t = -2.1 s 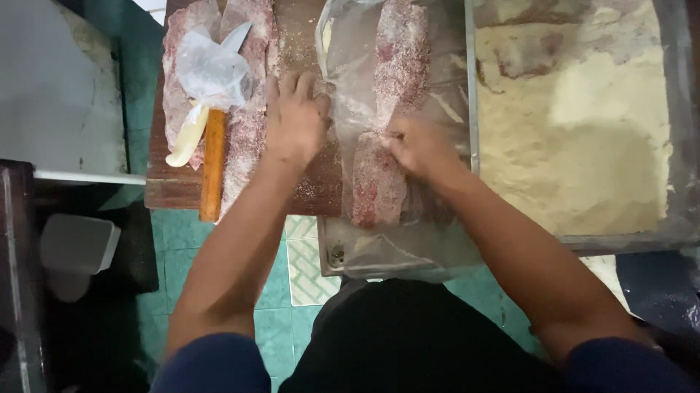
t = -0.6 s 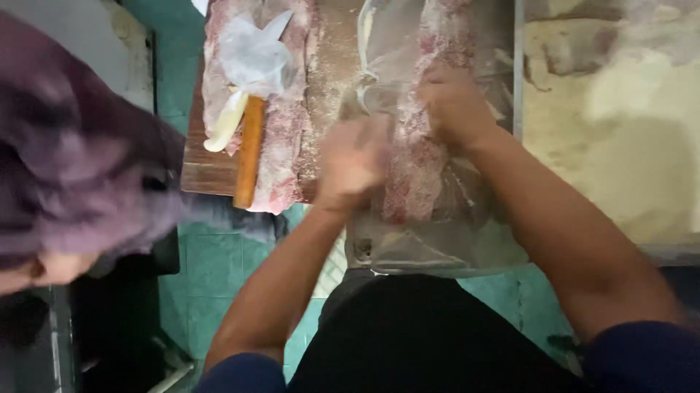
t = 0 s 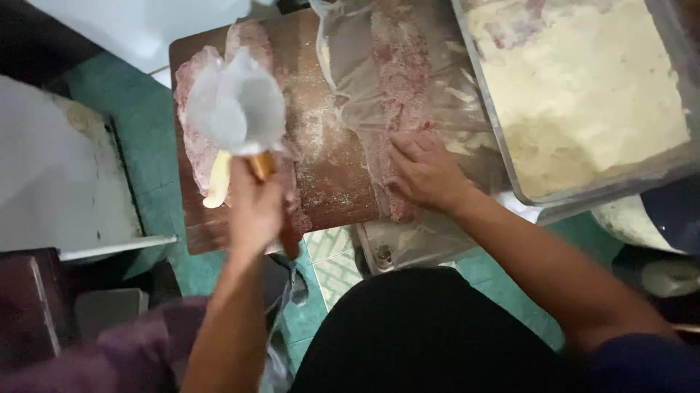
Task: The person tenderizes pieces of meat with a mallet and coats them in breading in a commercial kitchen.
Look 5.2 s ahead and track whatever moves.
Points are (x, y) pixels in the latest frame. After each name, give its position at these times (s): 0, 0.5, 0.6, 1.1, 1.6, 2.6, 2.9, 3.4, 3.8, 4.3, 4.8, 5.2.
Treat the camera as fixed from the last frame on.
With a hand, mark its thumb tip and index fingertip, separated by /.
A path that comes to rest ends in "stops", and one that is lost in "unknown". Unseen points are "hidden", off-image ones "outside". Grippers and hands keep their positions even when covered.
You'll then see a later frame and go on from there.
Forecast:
wooden-handled mallet with plastic-wrapped head: (252, 142) (396, 89) (386, 87) (382, 132) (384, 88) (344, 163) (392, 102) (385, 135) (338, 122) stops
knife with cream handle: (222, 169) (222, 169) (222, 169) (222, 169) (222, 169) (222, 169) (222, 169) (222, 169) (222, 169) (234, 100) (232, 121) (232, 121)
long floured strip of meat: (404, 104) (412, 113) (411, 127) (414, 90) (423, 116) (416, 99) (408, 122) (412, 94) (406, 99) (405, 95) (403, 84) (399, 94)
left hand: (281, 169)/(265, 152) (387, 119)/(375, 110) (382, 131)/(368, 119) (376, 155)/(365, 150) (385, 128)/(370, 114) (363, 174)/(350, 163) (391, 133)/(378, 123) (380, 151)/(367, 138) (285, 132)/(275, 114) (250, 119)/(248, 113) (321, 129)/(320, 123) (348, 164)/(337, 148)
right hand: (392, 180)/(391, 147) (395, 191)/(397, 159) (395, 184)/(400, 159) (402, 179)/(407, 160) (405, 182)/(411, 168) (435, 97)/(429, 93) (431, 152)/(431, 131) (423, 159)/(425, 128) (426, 160)/(425, 129) (425, 154)/(426, 127) (369, 154)/(362, 126) (383, 199)/(378, 183)

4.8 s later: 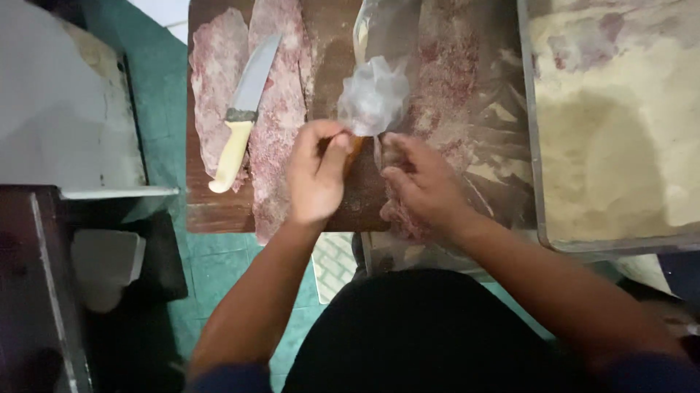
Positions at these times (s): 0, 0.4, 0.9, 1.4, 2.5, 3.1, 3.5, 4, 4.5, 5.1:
wooden-handled mallet with plastic-wrapped head: (361, 129) (359, 135) (296, 118) (287, 119) (287, 119) (287, 119) (287, 119) (282, 110) (424, 101) (401, 117)
knife with cream handle: (242, 114) (242, 114) (242, 114) (242, 114) (330, 180) (335, 184) (336, 160) stops
long floured strip of meat: (443, 109) (435, 118) (436, 103) (436, 103) (436, 103) (436, 103) (433, 120) (434, 113) (456, 129) (464, 125)
small scrap of meat: (389, 210) (387, 216) (392, 179) (368, 176) (347, 160) (315, 167) stops
left hand: (340, 147)/(341, 140) (364, 184)/(355, 166) (297, 165)/(280, 133) (367, 180)/(367, 180) (334, 223)/(311, 184) (345, 232)/(330, 189) (305, 144)/(281, 113) (301, 129)/(292, 110) (414, 132)/(410, 111) (395, 159)/(393, 131)
right hand: (388, 180)/(387, 146) (395, 227)/(392, 209) (401, 185)/(398, 185) (384, 184)/(384, 174) (360, 154)/(358, 147) (386, 130)/(383, 133) (423, 99)/(414, 92) (430, 116)/(436, 109) (456, 157)/(458, 140) (612, 186)/(617, 181)

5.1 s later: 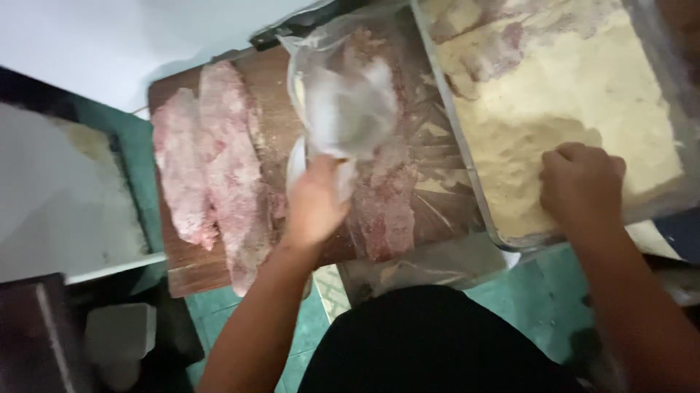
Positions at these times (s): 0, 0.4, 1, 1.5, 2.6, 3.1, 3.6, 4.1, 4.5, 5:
wooden-handled mallet with plastic-wrapped head: (337, 147) (302, 177) (350, 132) (352, 178) (288, 301) (288, 301) (293, 300) (280, 277) (315, 168) (351, 107)
long floured strip of meat: (385, 153) (385, 153) (389, 151) (378, 185) (371, 137) (345, 135) (368, 147) (368, 147) (368, 147) (379, 144)
left hand: (339, 187)/(330, 162) (312, 204)/(307, 176) (361, 158)/(346, 139) (353, 200)/(344, 185) (305, 320)/(299, 311) (305, 324)/(299, 312) (307, 321)/(299, 303) (293, 300)/(288, 282) (334, 193)/(315, 170) (358, 134)/(354, 127)
right hand: (543, 172)/(546, 167) (417, 128)/(421, 129) (383, 59)/(383, 59) (363, 52)/(364, 46) (352, 117)/(353, 92) (365, 168)/(369, 146) (488, 185)/(489, 182) (414, 128)/(420, 129) (391, 211)/(391, 190) (391, 245)/(386, 209)

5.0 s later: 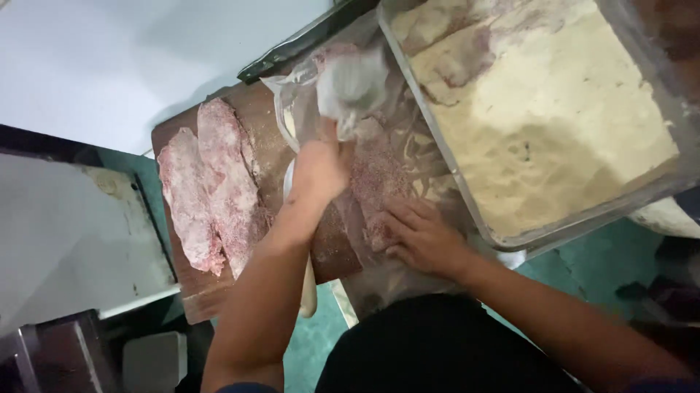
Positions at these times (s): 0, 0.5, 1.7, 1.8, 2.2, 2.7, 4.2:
wooden-handled mallet with plastic-wrapped head: (341, 115) (359, 126) (352, 124) (332, 105) (351, 112) (291, 191) (369, 149)
long floured strip of meat: (370, 147) (376, 153) (375, 152) (373, 148) (378, 144) (366, 130) (364, 131)
left hand: (350, 140)/(346, 133) (356, 137)/(350, 135) (348, 145)/(347, 132) (342, 131)/(343, 128) (349, 128)/(345, 128) (308, 208)/(309, 207) (374, 166)/(367, 159)
right hand: (393, 245)/(384, 210) (390, 246)/(385, 210) (398, 251)/(381, 218) (397, 246)/(382, 219) (405, 250)/(388, 220) (535, 136)/(537, 131) (403, 243)/(392, 224)

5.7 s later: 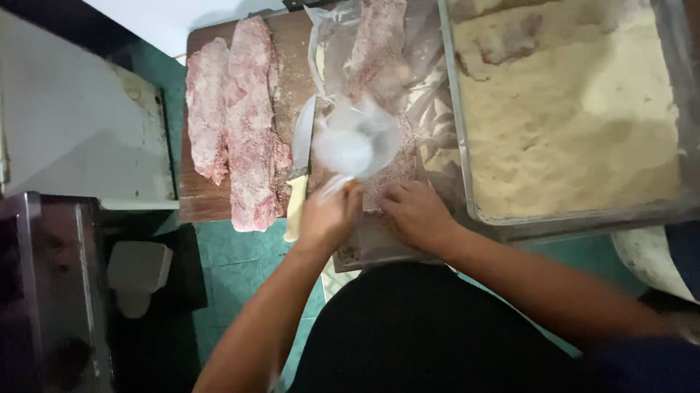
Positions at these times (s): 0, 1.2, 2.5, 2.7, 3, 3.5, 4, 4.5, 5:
wooden-handled mallet with plastic-wrapped head: (352, 172) (372, 191) (372, 191) (372, 191) (365, 181) (379, 177) (381, 192) stops
knife with cream handle: (300, 169) (301, 147) (306, 166) stops
long floured strip of meat: (381, 93) outside hidden hidden hidden hidden hidden hidden hidden
long floured strip of meat: (252, 126) (252, 126) (218, 142) (209, 145) (209, 145) (209, 145) (204, 145) (238, 127) (233, 122)
left hand: (358, 187)/(354, 179) (315, 152)/(294, 129) (244, 235)/(236, 229) (240, 241)/(228, 236) (262, 228)/(243, 220) (316, 275)/(294, 266) (253, 226)/(226, 219) (254, 220)/(239, 220) (239, 190)/(231, 202)
right hand: (390, 216)/(383, 206) outside (314, 97)/(314, 74) (356, 137)/(355, 115) (364, 174)/(356, 150) (373, 163)/(361, 149) (260, 81)/(260, 65) (263, 47)/(269, 38) (255, 41)/(257, 34)

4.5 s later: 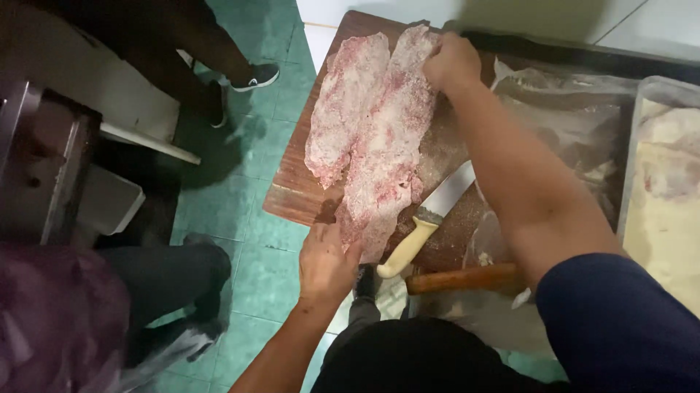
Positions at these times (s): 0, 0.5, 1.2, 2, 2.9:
wooden-handled mallet with plastic-wrapped head: (501, 277) (501, 277) (501, 277) (493, 309) (543, 206)
long floured strip of meat: (392, 140) (406, 140) (545, 186) (529, 174) (601, 155)
left hand: (360, 243)/(341, 235) (380, 215)/(360, 222) (459, 231)/(448, 213) (465, 330)/(477, 308) (535, 229)/(525, 209)
right hand: (431, 60)/(438, 54) (441, 56)/(445, 50) (575, 151)/(584, 144) (515, 204)/(513, 195) (616, 178)/(612, 170)

